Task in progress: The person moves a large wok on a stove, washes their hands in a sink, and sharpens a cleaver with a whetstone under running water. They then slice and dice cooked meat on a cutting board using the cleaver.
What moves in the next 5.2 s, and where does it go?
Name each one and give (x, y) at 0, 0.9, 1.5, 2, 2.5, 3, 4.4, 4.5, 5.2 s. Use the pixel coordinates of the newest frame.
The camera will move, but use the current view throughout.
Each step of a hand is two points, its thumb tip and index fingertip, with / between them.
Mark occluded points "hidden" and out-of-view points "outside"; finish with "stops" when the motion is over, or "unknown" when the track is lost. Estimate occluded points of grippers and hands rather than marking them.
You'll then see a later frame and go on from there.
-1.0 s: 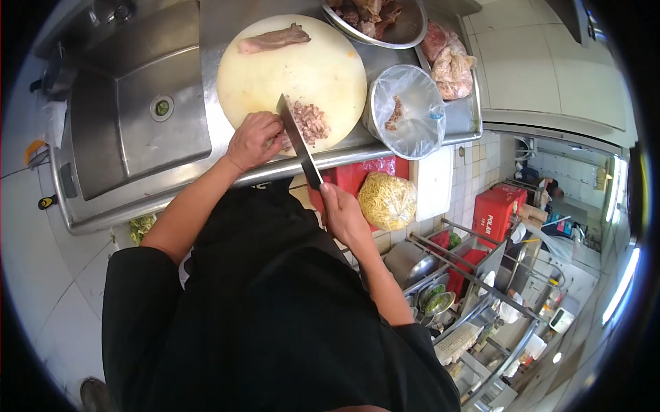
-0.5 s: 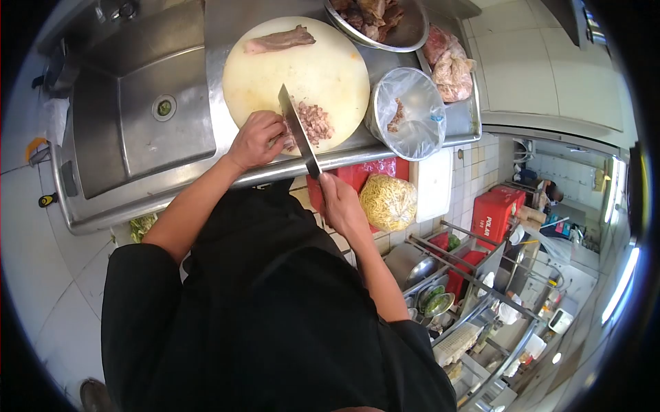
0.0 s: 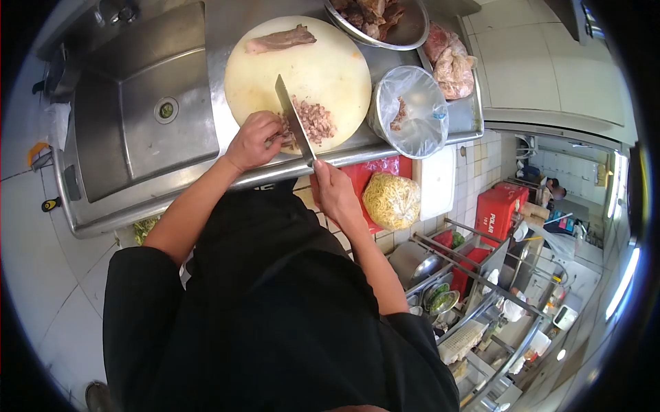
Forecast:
steel cleaver with wooden handle: (296, 123) (280, 117) (277, 117) (271, 113) (266, 113) (260, 113) (328, 111) (348, 123) (311, 129)
pile of diced meat: (312, 123) (312, 123) (312, 123) (312, 123) (312, 123) (312, 123) (286, 116) (295, 118) (288, 97)
left hand: (279, 141)/(280, 132) (273, 139)/(273, 130) (265, 137)/(265, 130) (259, 134)/(258, 126) (256, 133)/(256, 125) (252, 132)/(253, 126) (278, 138)/(264, 106) (293, 151)/(273, 89) (319, 100)/(316, 87)
right hand: (319, 163)/(315, 176) (303, 156)/(301, 164) (303, 155)/(302, 165) (296, 152)/(295, 166) (292, 150)/(290, 166) (285, 152)/(284, 161) (356, 148)/(341, 179) (370, 158)/(353, 187) (328, 150)/(318, 181)

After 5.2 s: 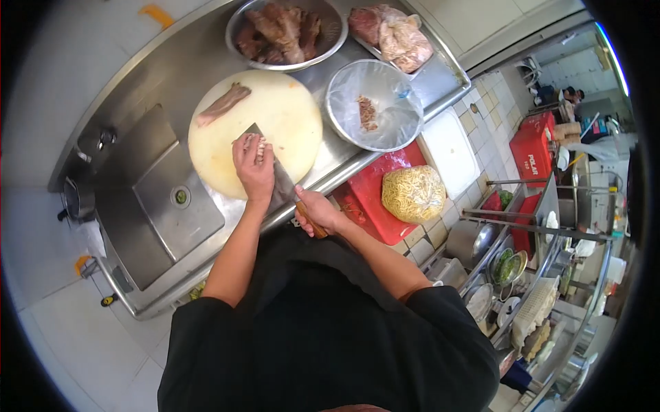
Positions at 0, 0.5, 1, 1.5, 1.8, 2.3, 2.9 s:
steel cleaver with wooden handle: (274, 175) (394, 121) (320, 135) (290, 148) (371, 122) (333, 135) (307, 145)
pile of diced meat: (257, 151) (376, 96) (363, 110) stops
left hand: (269, 148)/(261, 139) (384, 98)/(380, 87) (254, 128)/(237, 122) (268, 130)/(254, 122) (350, 93)/(346, 78) (227, 200)/(222, 198) (263, 173)/(262, 171)
right hand: (297, 186)/(301, 216) (397, 152)/(392, 162) (351, 163)/(353, 172) (314, 175)/(318, 179) (382, 165)/(381, 165) (359, 176)/(361, 172) (339, 178)/(341, 175)

